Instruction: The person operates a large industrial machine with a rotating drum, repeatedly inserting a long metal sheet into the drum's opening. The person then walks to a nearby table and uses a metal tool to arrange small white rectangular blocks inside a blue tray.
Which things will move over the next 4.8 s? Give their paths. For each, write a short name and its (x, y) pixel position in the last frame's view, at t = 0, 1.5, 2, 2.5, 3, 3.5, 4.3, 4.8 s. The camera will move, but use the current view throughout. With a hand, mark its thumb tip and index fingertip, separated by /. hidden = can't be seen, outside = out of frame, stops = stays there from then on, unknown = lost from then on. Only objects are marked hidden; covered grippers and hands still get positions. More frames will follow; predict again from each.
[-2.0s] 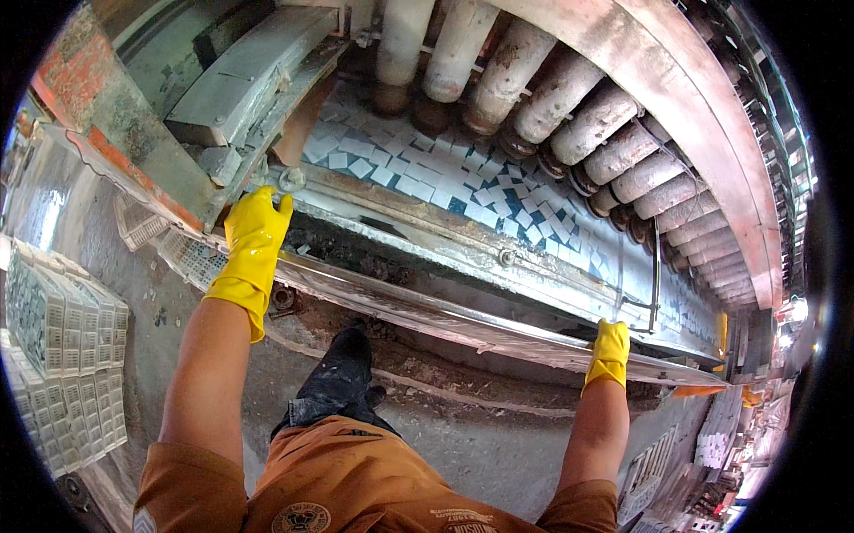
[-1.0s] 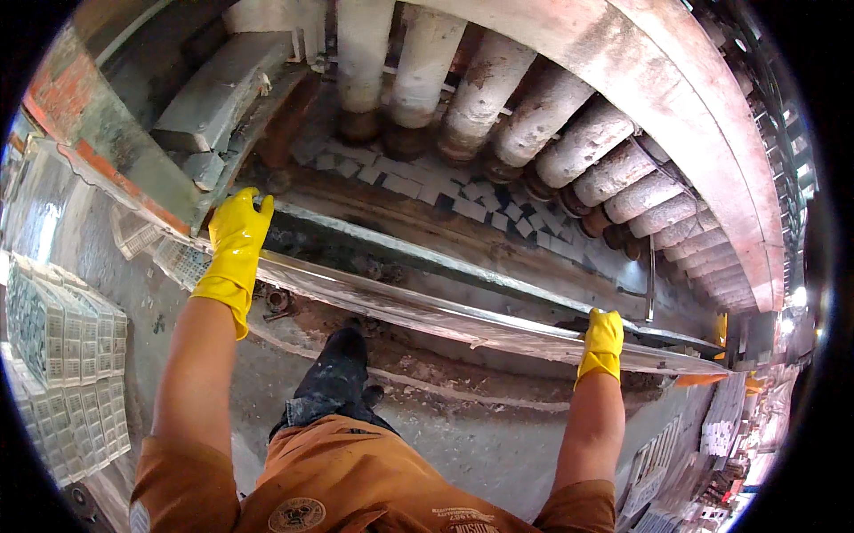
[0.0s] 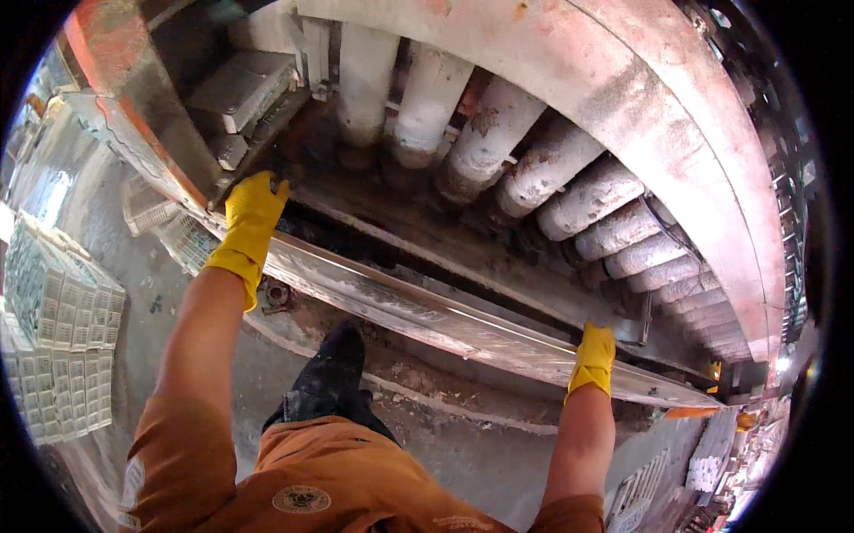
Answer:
small white square tile: hidden hidden hidden (335, 149) (349, 191) (334, 194) (336, 189) (345, 193)
left hand: (282, 183)/(267, 176) (327, 155)/(322, 146) (333, 143)/(331, 133) (334, 153)/(332, 139) (346, 199)/(349, 183) (329, 200)/(337, 185) (332, 192)/(337, 180) (336, 201)/(342, 179)
right hand: (585, 320)/(594, 328) (512, 333)/(532, 340) (506, 344)/(527, 351) (506, 342)/(526, 350) stops

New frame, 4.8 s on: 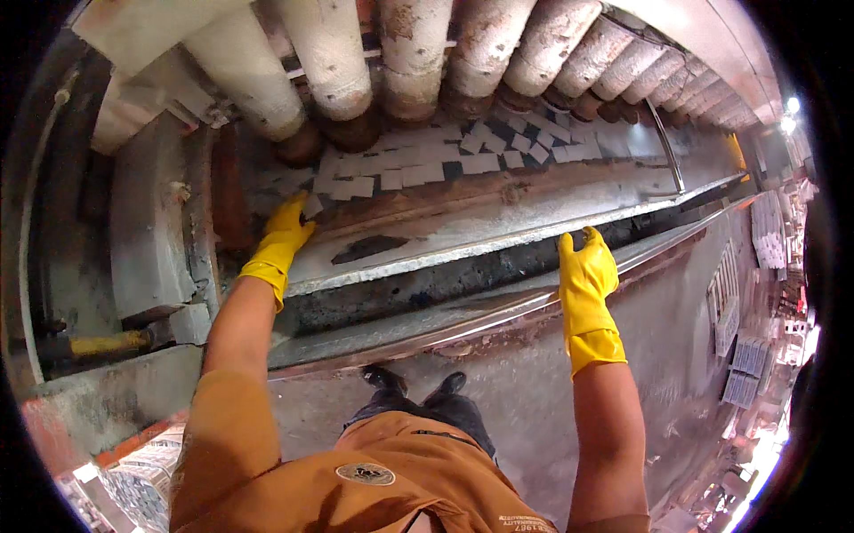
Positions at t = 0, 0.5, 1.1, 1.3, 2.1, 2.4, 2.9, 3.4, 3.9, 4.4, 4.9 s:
left hand: (310, 220)/(299, 196) (289, 238)/(278, 230) (280, 223)/(265, 217) (282, 214)/(268, 209) (295, 231)/(280, 220) (301, 227)/(287, 209) (325, 239)/(314, 207) (390, 339)/(388, 297) (312, 336)/(295, 335) (289, 323)/(270, 322) (275, 318)/(256, 317)
right hand: (566, 236)/(590, 231) (563, 210)/(587, 208) (554, 184)/(578, 183) (553, 179)/(578, 179) (565, 218)/(587, 216) (567, 231)/(590, 227) (568, 245)/(592, 241) (574, 263)/(596, 257) (569, 257)/(586, 242) (636, 254)/(640, 244) (626, 219)/(632, 211)

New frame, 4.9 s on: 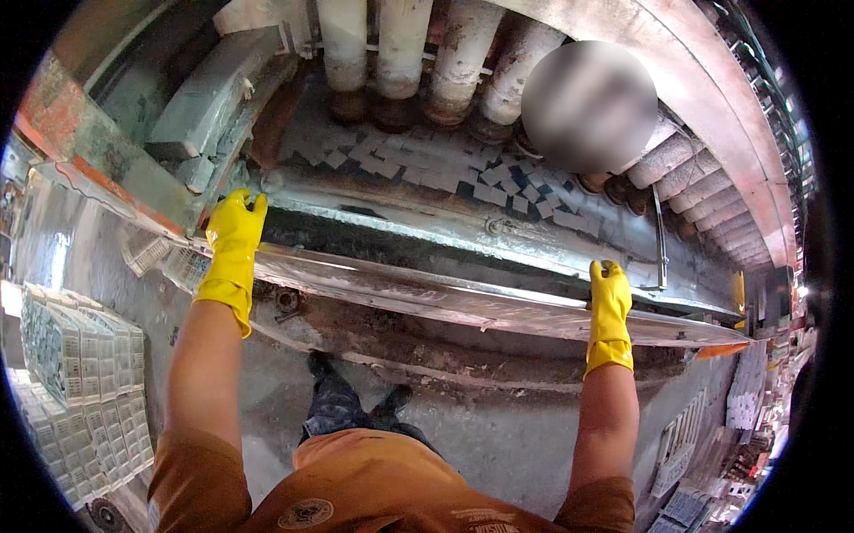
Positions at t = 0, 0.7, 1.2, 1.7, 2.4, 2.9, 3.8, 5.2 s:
left hand: (263, 198)/(249, 193) (262, 186)/(245, 183) (262, 170)/(247, 171) (270, 154)/(253, 155) (270, 162)/(253, 162) (264, 180)/(248, 179) (257, 201)/(240, 197) (250, 211)/(235, 207)
right hand: (595, 265)/(605, 266) (591, 254)/(602, 258) (591, 237)/(605, 241) (592, 212)/(604, 221) (596, 227)/(607, 232) (594, 248)/(606, 251) (592, 273)/(604, 274) (589, 284)/(602, 286)

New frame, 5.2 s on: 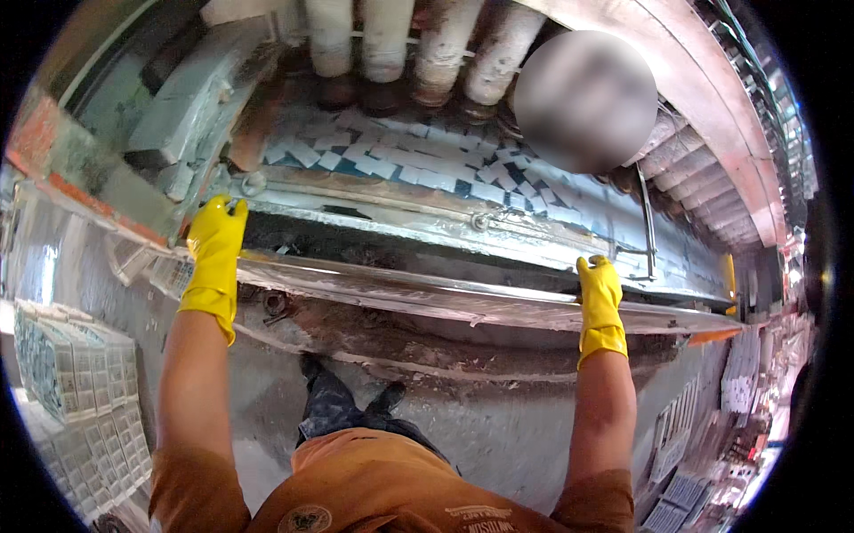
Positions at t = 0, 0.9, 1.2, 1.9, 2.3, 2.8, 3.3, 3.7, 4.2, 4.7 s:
left hand: (240, 203)/(223, 201) (229, 194)/(217, 191) (234, 188)/(223, 188) (236, 159)/(220, 159) (242, 149)/(223, 150) (233, 176)/(217, 174) (230, 197)/(218, 196) (231, 208)/(215, 205) (243, 202)/(227, 199) (244, 210)/(227, 205)
right hand: (582, 259)/(594, 261) (578, 246)/(590, 250) (583, 247)/(592, 252) (582, 220)/(595, 226) (581, 209)/(595, 213) (587, 233)/(601, 235) (587, 253)/(601, 255) (586, 257)/(604, 256) (587, 253)/(597, 255) (587, 264)/(599, 265)

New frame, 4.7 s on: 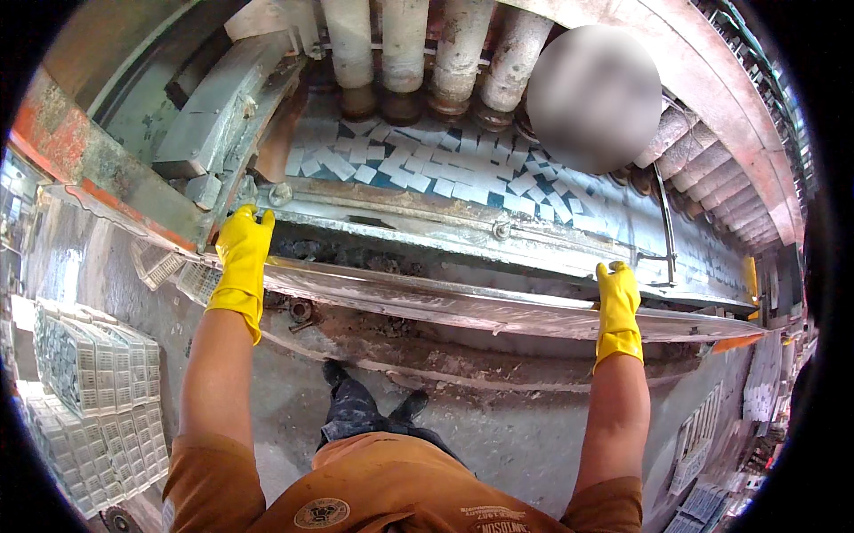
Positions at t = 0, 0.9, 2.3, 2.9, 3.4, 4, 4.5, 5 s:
left hand: (268, 214)/(252, 209) (269, 210)/(252, 207) (269, 199)/(253, 197) (271, 184)/(254, 184) (274, 183)/(256, 183) (271, 192)/(253, 192) (271, 200)/(254, 198) (268, 207)/(250, 204)
right hand: (601, 266)/(613, 268) (600, 262)/(612, 264) (599, 246)/(611, 249) (598, 230)/(610, 235) (597, 228)/(610, 231) (599, 241)/(612, 243) (601, 248)/(614, 249) (598, 253)/(609, 257)

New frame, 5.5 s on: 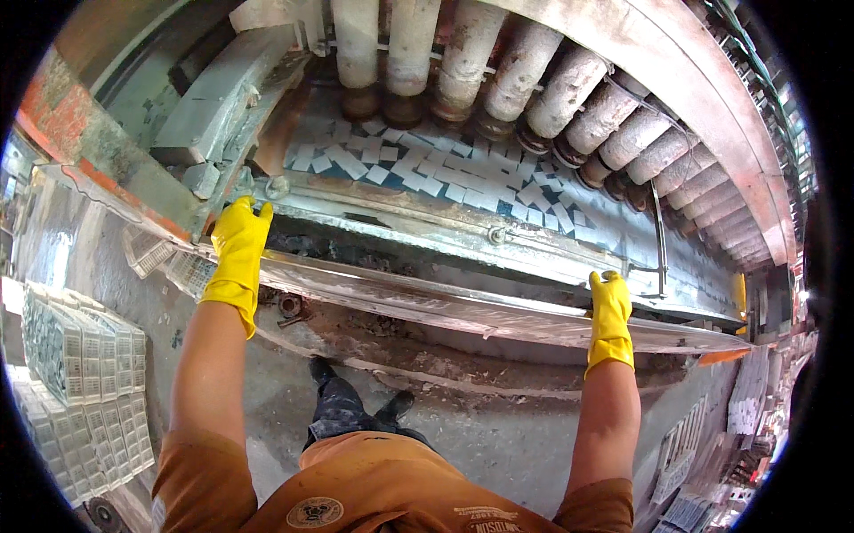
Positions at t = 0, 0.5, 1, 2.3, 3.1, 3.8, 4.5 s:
left hand: (267, 206)/(249, 202) (264, 210)/(246, 205) (266, 208)/(249, 204) (268, 197)/(249, 194) (272, 185)/(249, 182) (271, 185)/(251, 184) (269, 197)/(249, 195)
right hand: (594, 274)/(605, 278) (592, 275)/(603, 279) (594, 276)/(604, 279) (593, 262)/(607, 263) (593, 249)/(606, 252) (593, 246)/(604, 250) (595, 262)/(608, 263)

